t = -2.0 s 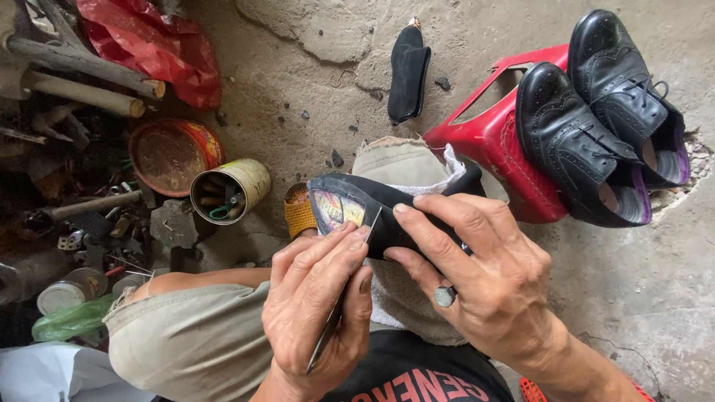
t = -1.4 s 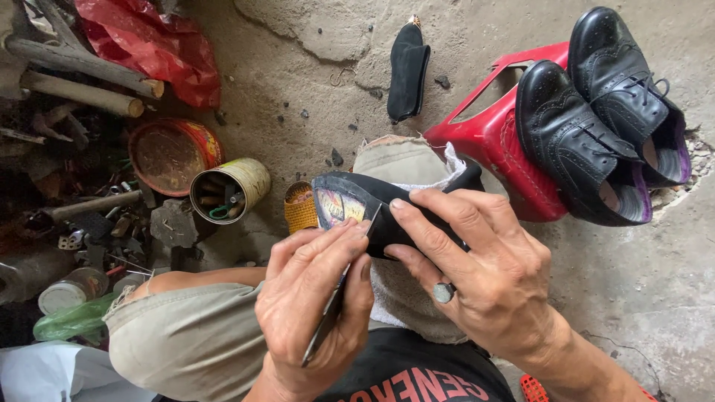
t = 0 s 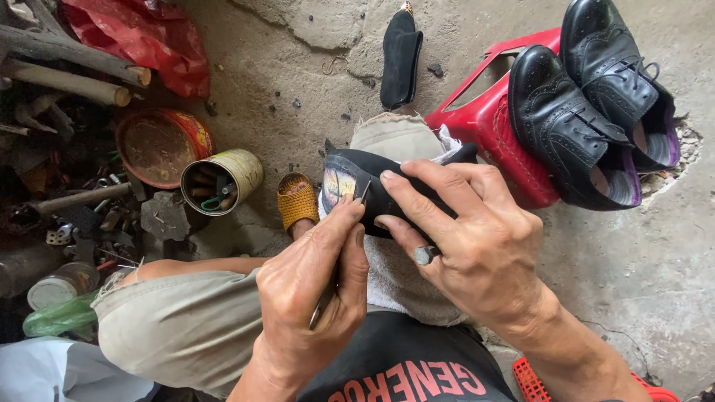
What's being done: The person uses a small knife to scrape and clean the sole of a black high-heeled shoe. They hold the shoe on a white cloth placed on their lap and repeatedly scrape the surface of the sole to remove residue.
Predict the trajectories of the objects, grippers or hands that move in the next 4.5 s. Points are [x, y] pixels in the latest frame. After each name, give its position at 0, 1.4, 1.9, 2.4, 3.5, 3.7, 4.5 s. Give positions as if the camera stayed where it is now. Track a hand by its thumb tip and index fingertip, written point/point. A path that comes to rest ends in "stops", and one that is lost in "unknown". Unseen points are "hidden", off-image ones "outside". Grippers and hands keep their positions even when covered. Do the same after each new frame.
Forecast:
small metal knife: [335, 271] [362, 217] [365, 221] [310, 287] [322, 281] [326, 282] [332, 270]
left hand: [354, 233]/[357, 209] [357, 253]/[361, 222] [360, 258]/[366, 231] [337, 256]/[344, 236] [343, 251]/[347, 237] [345, 249]/[352, 236] [351, 234]/[358, 220]
right hand: [385, 206]/[387, 176] [387, 194]/[392, 156] [394, 195]/[401, 154] [397, 208]/[406, 165] [383, 201]/[390, 163] stops

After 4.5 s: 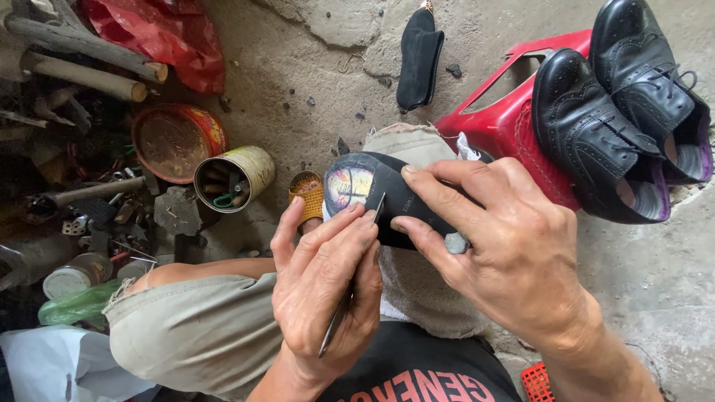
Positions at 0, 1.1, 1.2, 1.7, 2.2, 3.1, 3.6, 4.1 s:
black high-heeled shoe with worn sole: [397, 197] [399, 195] [400, 196] [401, 195] [400, 200] [403, 220] [401, 215] [399, 209]
small metal knife: [347, 285] [354, 262] [355, 262] [355, 250] [355, 253] [355, 285] [356, 294] [359, 293]
left hand: [367, 248]/[375, 233] [376, 221]/[381, 210] [376, 220]/[384, 209] [381, 209]/[385, 200] [379, 212]/[381, 193] [371, 253]/[374, 230] [370, 265]/[374, 241] [371, 267]/[372, 243]
right hand: [399, 215]/[407, 172] [400, 209]/[409, 171] [400, 208]/[409, 171] [398, 208]/[410, 170] [397, 206]/[406, 172] [397, 226]/[404, 191] [397, 223]/[405, 188] [397, 220]/[404, 182]

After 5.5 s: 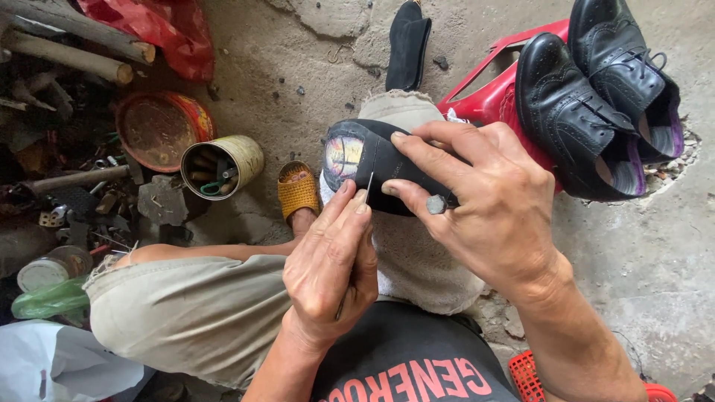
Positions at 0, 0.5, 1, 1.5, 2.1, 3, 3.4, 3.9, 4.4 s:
black high-heeled shoe with worn sole: [389, 165] [389, 161] [390, 158] [392, 158] [398, 161] [404, 155] stops
small metal knife: [366, 195] [368, 193] [368, 192] [371, 193] [375, 197] [333, 207] [338, 206] [341, 197] [343, 199]
left hand: [364, 234]/[366, 210] [363, 237]/[368, 210] [361, 238]/[368, 211] [361, 238]/[369, 213] [367, 237]/[374, 215] [315, 202]/[335, 187] [322, 206]/[335, 191] [325, 192]/[340, 176] [327, 197]/[340, 179]
right hand: [388, 177]/[397, 137] [391, 172]/[401, 134] [393, 173]/[404, 132] [397, 171]/[408, 132] [401, 175]/[413, 134] [415, 171]/[430, 124] [411, 168]/[427, 122] [408, 168]/[423, 124] [405, 169]/[421, 124]

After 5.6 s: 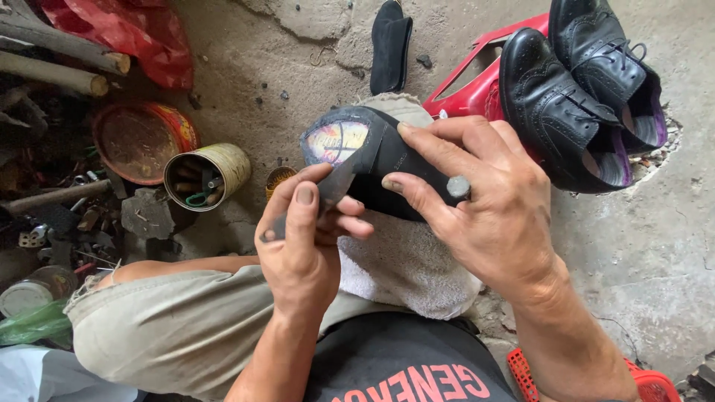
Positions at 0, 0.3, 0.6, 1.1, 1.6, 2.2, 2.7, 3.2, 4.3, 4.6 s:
black high-heeled shoe with worn sole: [387, 160] [384, 162] [389, 175] [398, 188] [395, 188] [397, 188] [397, 187] [392, 189] [400, 187] [398, 187]
small metal knife: [327, 192] [330, 191] [331, 219] [339, 237] [324, 214] [322, 209] [304, 164] [328, 278] [368, 219] [315, 231]
left hand: [306, 189]/[325, 170] [314, 188]/[329, 168] [333, 225]/[338, 195] [320, 246]/[350, 213] [305, 232]/[322, 196] [295, 232]/[316, 183] [281, 181]/[294, 140] [354, 264]/[347, 233] [368, 236]/[363, 200] [335, 219]/[329, 188]
right hand: [388, 172]/[405, 129] [388, 178]/[402, 135] [395, 194]/[409, 151] [411, 217]/[420, 175] [411, 215]/[419, 172] [407, 213]/[417, 171] [410, 214]/[432, 185] [398, 213]/[426, 169] [408, 208]/[425, 164] [407, 209]/[427, 165]

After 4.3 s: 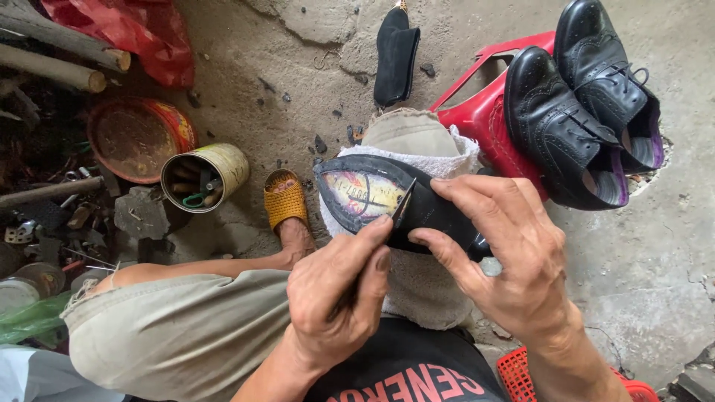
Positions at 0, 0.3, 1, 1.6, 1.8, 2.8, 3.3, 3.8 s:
black high-heeled shoe with worn sole: [413, 207] [410, 207] [419, 201] [419, 200] [421, 200] [427, 196] [440, 204] [469, 229]
small metal knife: [382, 239] [328, 249] [371, 256] [340, 245] [381, 245] [329, 214] [335, 193] [373, 231]
left hand: [381, 256]/[378, 221] [348, 238]/[343, 207] [368, 270]/[370, 235] [354, 250]/[354, 215] [382, 261]/[385, 225] [325, 217]/[337, 190] [331, 195]/[348, 178] [366, 240]/[375, 209]
right hand: [419, 228]/[439, 186] [418, 228]/[440, 186] [427, 219]/[449, 175] [426, 220]/[449, 177] [428, 219]/[450, 176] [436, 220]/[461, 176] [449, 226]/[473, 180] [482, 270]/[516, 211]

